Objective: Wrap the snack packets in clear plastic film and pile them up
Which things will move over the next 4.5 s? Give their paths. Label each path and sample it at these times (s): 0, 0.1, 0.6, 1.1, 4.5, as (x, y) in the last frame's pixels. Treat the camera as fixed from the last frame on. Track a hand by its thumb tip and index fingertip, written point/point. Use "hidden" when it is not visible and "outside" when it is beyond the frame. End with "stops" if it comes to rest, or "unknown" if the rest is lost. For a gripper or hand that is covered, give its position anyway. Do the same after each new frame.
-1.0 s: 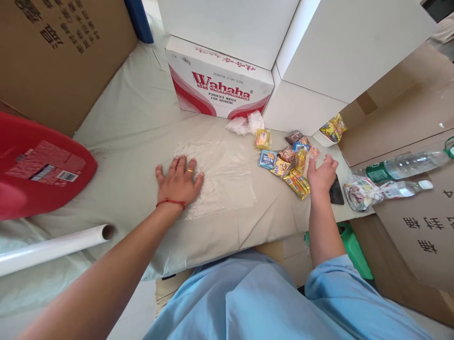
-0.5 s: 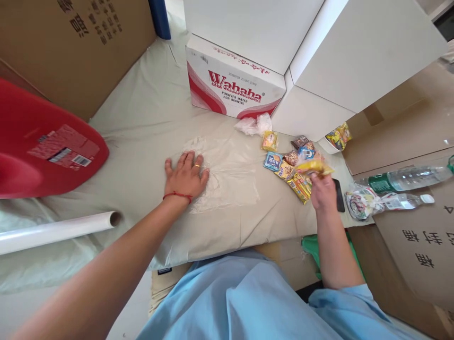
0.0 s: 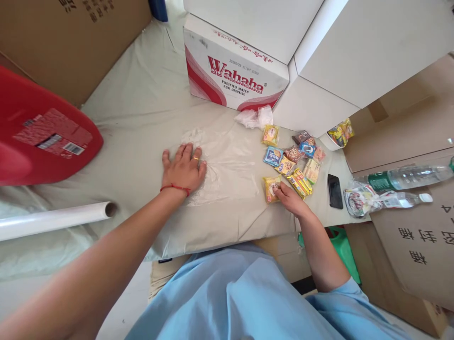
small yellow snack packet in film: (272, 189) (271, 188) (277, 161) (282, 136) (287, 136)

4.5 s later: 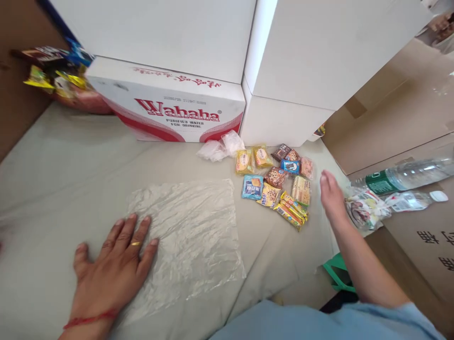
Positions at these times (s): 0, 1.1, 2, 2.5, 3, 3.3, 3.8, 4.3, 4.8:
clear plastic film sheet: (186, 241) (186, 241) (186, 241) (200, 251) (196, 244) (192, 243) (186, 253) (180, 256) (182, 261)
translucent pink bowl: (89, 100) (53, 148) (72, 191) stops
bunch of assorted snack packets: (62, 70) (36, 117) (69, 160) stops
left hand: (153, 239)/(149, 211) (91, 190)/(66, 169) (183, 239)/(187, 225) (162, 269)/(177, 234) (149, 259)/(158, 235) (141, 268)/(151, 244) (126, 285)/(135, 259) (149, 301)/(142, 269) (127, 304)/(140, 264)
right hand: (319, 178)/(318, 173) (161, 320)/(142, 295) (164, 339)/(153, 310) (220, 298)/(206, 271) (232, 307)/(220, 300) (217, 303)/(211, 286) (229, 283)/(221, 284) (205, 268)/(199, 243) (241, 272)/(228, 271)

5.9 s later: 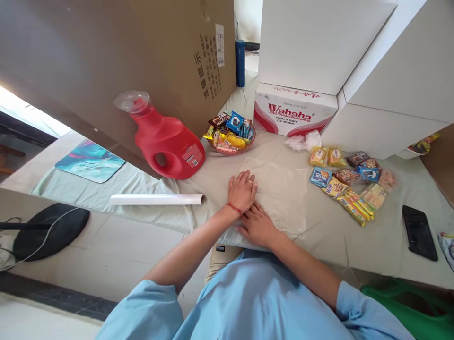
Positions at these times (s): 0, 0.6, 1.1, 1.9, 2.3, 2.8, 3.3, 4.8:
clear plastic film sheet: (273, 198) (273, 198) (273, 198) (273, 198) (273, 198) (265, 197) (267, 187) (263, 185)
long yellow snack packet: (236, 141) (234, 140) (277, 159) (265, 187) (269, 190) (269, 190) (269, 190) (265, 187)
left hand: (253, 184)/(253, 178) (253, 188)/(252, 175) (253, 188)/(252, 175) (253, 187)/(252, 175) (249, 186)/(249, 172) (228, 201)/(245, 198) (243, 196)/(246, 198) (259, 198)/(269, 194)
right hand: (236, 230)/(233, 214) (239, 144)/(240, 136) (276, 165)/(282, 159) (270, 194)/(263, 183) (283, 214)/(278, 201) (288, 211)/(284, 212) (288, 184)/(290, 187) (270, 193)/(261, 189)

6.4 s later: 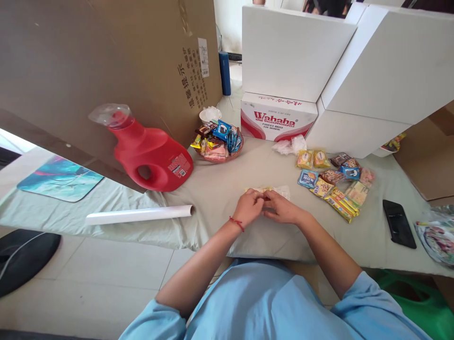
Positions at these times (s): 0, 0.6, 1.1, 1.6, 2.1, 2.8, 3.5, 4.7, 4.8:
clear plastic film sheet: (271, 192) (262, 194) (248, 190) (329, 158) (316, 160) stops
long yellow snack packet: (264, 192) (258, 193) (248, 190) (329, 158) (316, 160) stops
clear plastic film sheet: (282, 147) (282, 147) (282, 147) (282, 147) (282, 147) (279, 146) (267, 184) (268, 175) (266, 174)
left hand: (258, 199)/(263, 199) (262, 206)/(266, 203) (250, 227)/(259, 218) (223, 236)/(231, 226) (223, 235)/(231, 224) (223, 235)/(231, 226) (269, 182)/(265, 186) (259, 180)/(259, 180) (260, 180)/(260, 180)
right hand: (264, 215)/(256, 210) (274, 190)/(275, 190) (242, 195)/(251, 188) (341, 161)/(334, 160) (322, 164)/(319, 162) (285, 143)/(281, 141) (270, 188)/(271, 188) (274, 182)/(277, 174) (269, 184)/(270, 179)

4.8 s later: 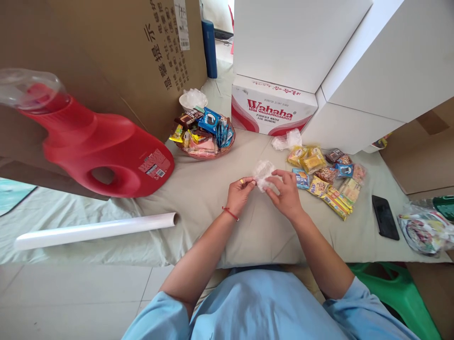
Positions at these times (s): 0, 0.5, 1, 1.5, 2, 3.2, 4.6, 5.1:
clear plastic film sheet: (265, 175) (260, 169) (265, 179) (265, 187) (267, 184) (262, 193) (263, 201) (268, 198)
left hand: (257, 181)/(256, 180) (258, 182)/(258, 181) (265, 188)/(258, 180) (260, 182)/(256, 186) (252, 176)/(247, 180) unknown
right hand: (268, 186)/(269, 180) (264, 182)/(265, 184) (271, 180)/(271, 181) (272, 177)/(272, 175) (281, 189)/(281, 189) (284, 194)/(281, 197) (285, 205)/(279, 199) (257, 221)/(253, 202)

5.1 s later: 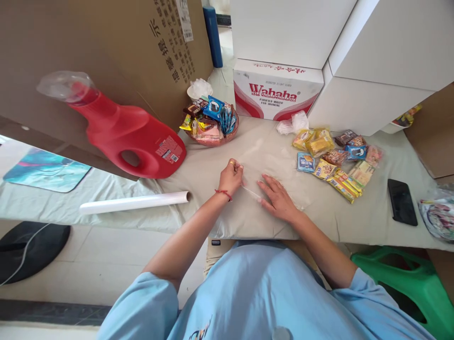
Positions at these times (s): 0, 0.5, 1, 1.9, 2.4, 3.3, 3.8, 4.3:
translucent pink bowl: (212, 131) (212, 131) (212, 131) (213, 131) (254, 121) (422, 140) (414, 148) (394, 145)
bunch of assorted snack packets: (210, 119) (210, 119) (210, 119) (217, 120) (256, 119) (258, 129) stops
left hand: (243, 166)/(241, 168) (238, 171)/(239, 163) (235, 181)/(240, 182) (235, 201)/(234, 204) (241, 195)/(235, 203) (233, 202)/(248, 187) stops
right hand: (259, 201)/(255, 183) (253, 211)/(249, 193) (264, 220)/(258, 214) (230, 144)/(230, 144) (272, 124)/(278, 130) (420, 163)/(421, 160) (398, 160)/(394, 165) (380, 144)/(379, 149)

